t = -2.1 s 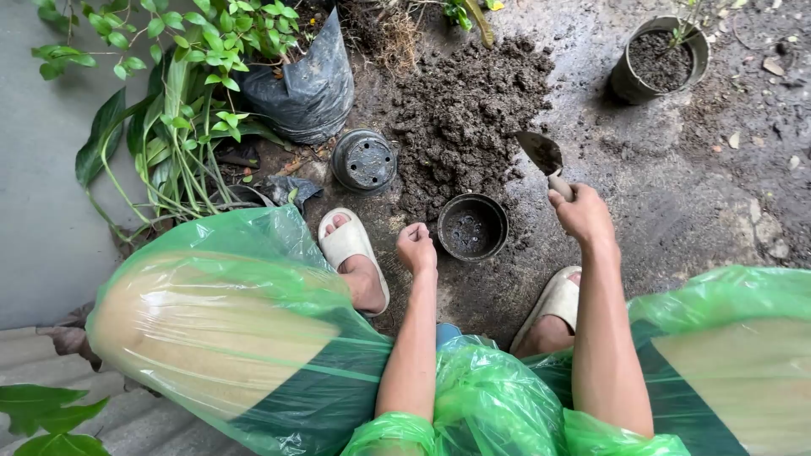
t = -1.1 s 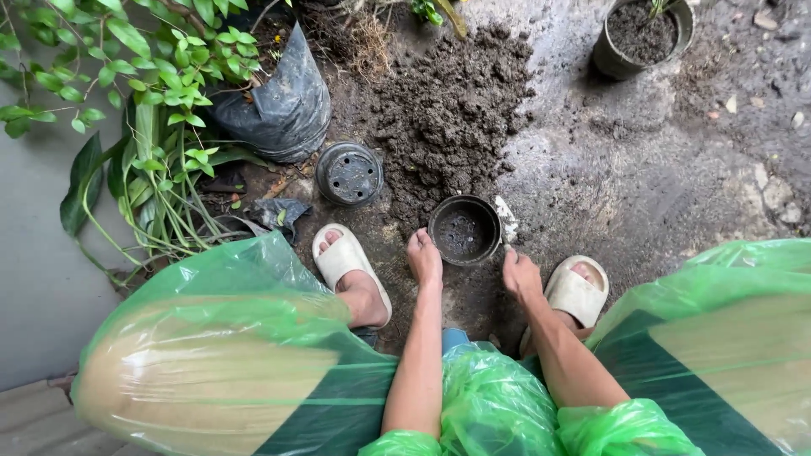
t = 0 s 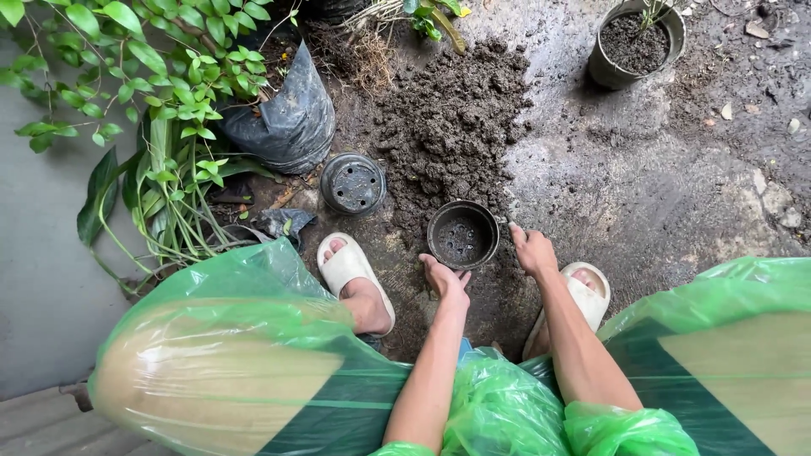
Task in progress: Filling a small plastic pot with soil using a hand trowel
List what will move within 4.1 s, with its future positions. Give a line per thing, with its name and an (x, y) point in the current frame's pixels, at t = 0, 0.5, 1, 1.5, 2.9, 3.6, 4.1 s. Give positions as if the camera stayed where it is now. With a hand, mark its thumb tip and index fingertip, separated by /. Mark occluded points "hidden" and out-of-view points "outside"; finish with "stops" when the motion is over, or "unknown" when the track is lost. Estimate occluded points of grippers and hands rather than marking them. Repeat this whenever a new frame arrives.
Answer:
metal hand trowel: (507, 220) (513, 216) (529, 215) (514, 212) (483, 216) (471, 220) (468, 229)
left hand: (419, 256)/(428, 261) (427, 257)/(433, 266) (428, 255)/(436, 262) (432, 255)/(439, 262) (444, 279)/(459, 275) stops
right hand: (512, 228)/(516, 251) (522, 230)/(523, 253) (532, 226)/(543, 244) (516, 221)/(517, 244) (478, 208)/(482, 203) (496, 204)/(488, 222) (474, 216)/(468, 230)

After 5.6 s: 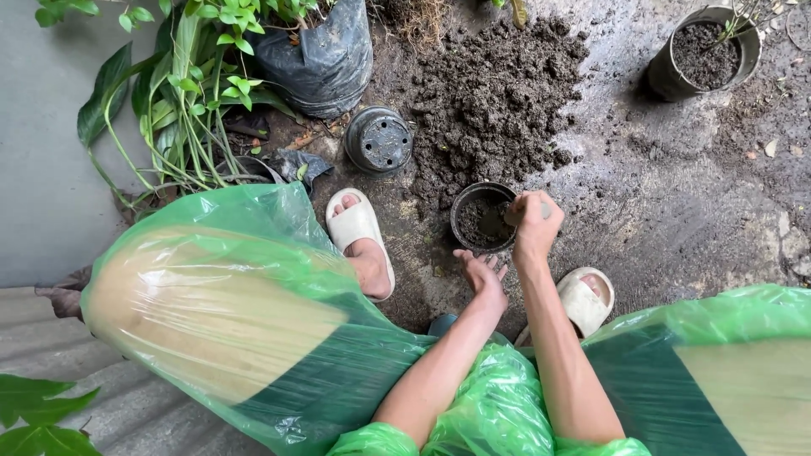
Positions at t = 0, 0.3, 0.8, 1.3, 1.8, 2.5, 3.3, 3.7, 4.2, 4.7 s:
right hand: (523, 198)/(513, 207) (515, 199)/(505, 208) (508, 199)/(497, 208) (501, 202)/(498, 214) (492, 207)/(491, 220) (494, 200)/(492, 211) (527, 193)/(517, 199) (517, 192)/(511, 199) (530, 193)/(525, 199) (516, 194)/(510, 200)

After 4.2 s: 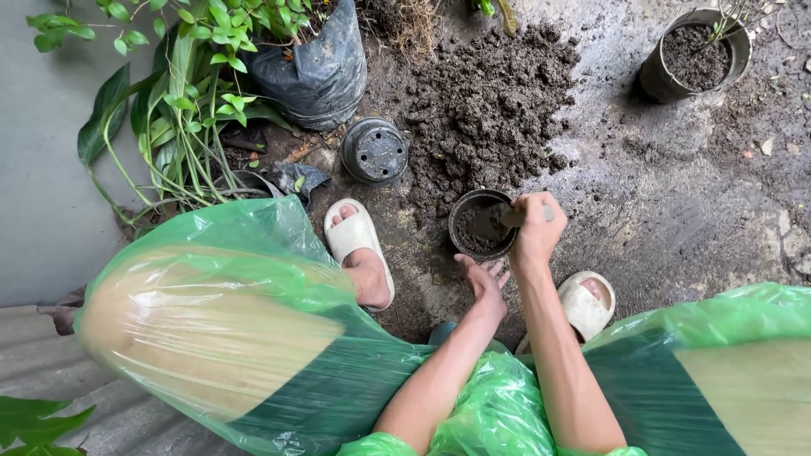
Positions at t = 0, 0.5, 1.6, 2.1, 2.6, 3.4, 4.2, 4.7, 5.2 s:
metal hand trowel: (507, 219) (500, 221) (505, 221) (498, 216) (585, 200) (537, 212) (534, 195) (568, 188) (516, 246)
left hand: (457, 257)/(470, 269) (459, 257)/(469, 271) (460, 256)/(470, 265) (457, 255)/(473, 264) (457, 253)/(488, 259) (463, 252)/(473, 266) stops
right hand: (525, 200)/(520, 206) (511, 201)/(505, 207) (505, 200)/(505, 206) (502, 196)/(501, 206) (662, 180)/(662, 188) (540, 234)/(548, 231) (525, 213)/(535, 207) (560, 224)/(571, 214) (529, 270)/(537, 254)

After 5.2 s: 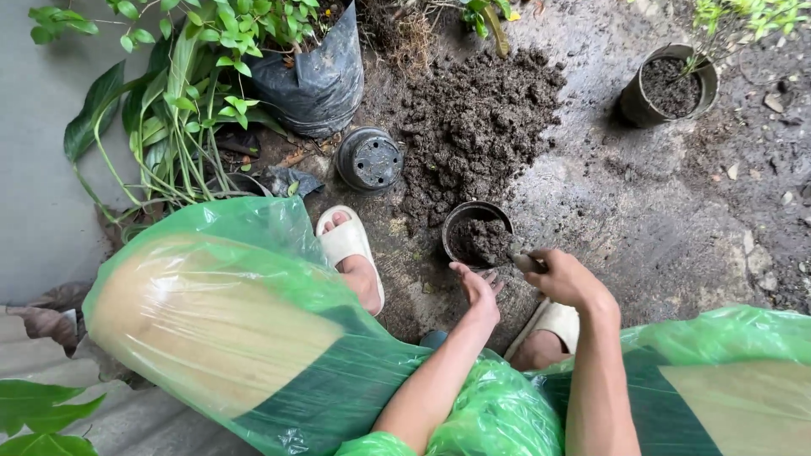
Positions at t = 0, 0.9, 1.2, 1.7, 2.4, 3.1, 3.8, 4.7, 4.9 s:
metal hand trowel: (509, 255) (506, 226) (500, 226) (509, 215) (498, 222) (503, 217) (500, 217) (505, 216) (502, 225)
right hand: (522, 277)/(528, 262) (516, 197)/(513, 208) (503, 195)/(502, 206) (525, 187)/(526, 193) (503, 195)/(510, 198) (500, 192)/(506, 195) (513, 187)/(521, 192) (527, 183)/(523, 197) (510, 194)/(510, 206)

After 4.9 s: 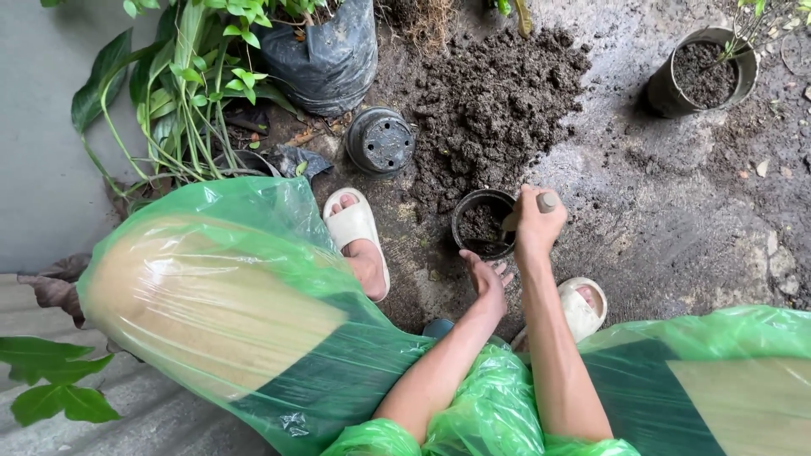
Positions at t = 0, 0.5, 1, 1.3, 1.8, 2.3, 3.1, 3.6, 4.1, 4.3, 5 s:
right hand: (524, 188)/(523, 201) (510, 187)/(512, 199) (544, 185)/(528, 206) (540, 187)/(525, 209) (529, 194)/(518, 211) (519, 195)/(507, 212) (526, 192)/(512, 207) stops

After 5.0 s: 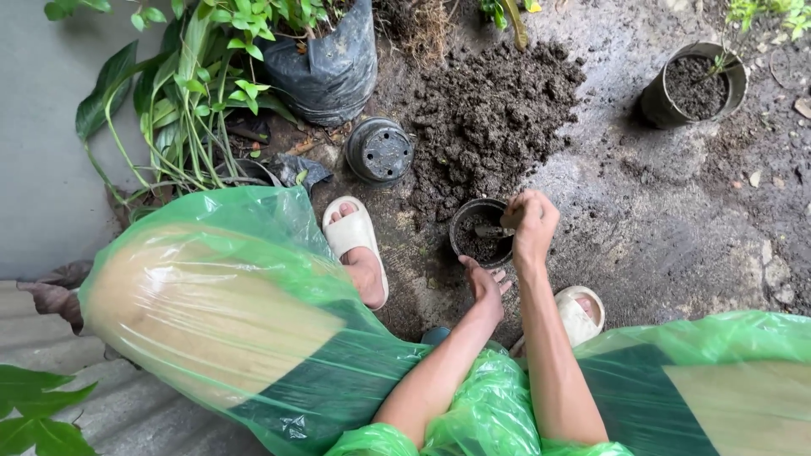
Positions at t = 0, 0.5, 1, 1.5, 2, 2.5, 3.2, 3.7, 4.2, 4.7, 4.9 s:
metal hand trowel: (506, 227) (501, 225) (501, 225) (520, 215) (511, 223) (505, 225) stops
right hand: (526, 198)/(513, 212) (521, 198)/(508, 213) (523, 194)/(510, 206) (568, 183)/(549, 195) (529, 192)/(515, 206) (526, 198)/(514, 207) (532, 194)/(520, 207) (518, 197)/(508, 210) (520, 194)/(510, 206) stops

